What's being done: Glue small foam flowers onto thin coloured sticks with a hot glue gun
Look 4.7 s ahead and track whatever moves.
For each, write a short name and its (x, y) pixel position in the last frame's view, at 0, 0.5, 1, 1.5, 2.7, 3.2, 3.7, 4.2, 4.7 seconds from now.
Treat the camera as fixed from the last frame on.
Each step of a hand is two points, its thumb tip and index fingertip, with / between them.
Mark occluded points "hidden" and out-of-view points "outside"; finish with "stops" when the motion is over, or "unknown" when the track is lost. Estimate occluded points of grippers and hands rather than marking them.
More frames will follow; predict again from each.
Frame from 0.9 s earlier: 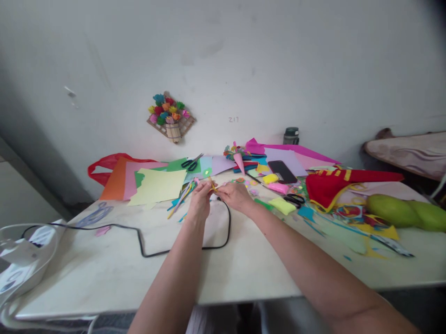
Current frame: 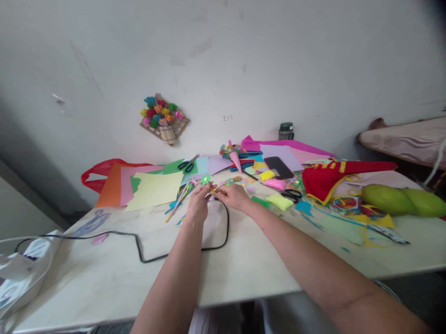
thin yellow stick: (212, 190) (212, 189) (213, 190) (212, 190) (202, 184) (213, 175) (188, 181) (179, 192) hidden
left hand: (210, 184)/(210, 185) (210, 184)/(211, 185) (211, 185)/(212, 185) (204, 183)/(205, 184) (205, 184)/(205, 185) (214, 185)/(214, 190) (189, 188)/(189, 193) (179, 199)/(179, 201) (177, 189)/(176, 194)
right hand: (216, 194)/(216, 195) (214, 191)/(216, 197) (214, 192)/(213, 193) (215, 192)/(217, 194) (212, 200)/(218, 206) (212, 195)/(215, 202) (220, 188)/(221, 195) (242, 174)/(241, 178) (244, 176)/(243, 180)

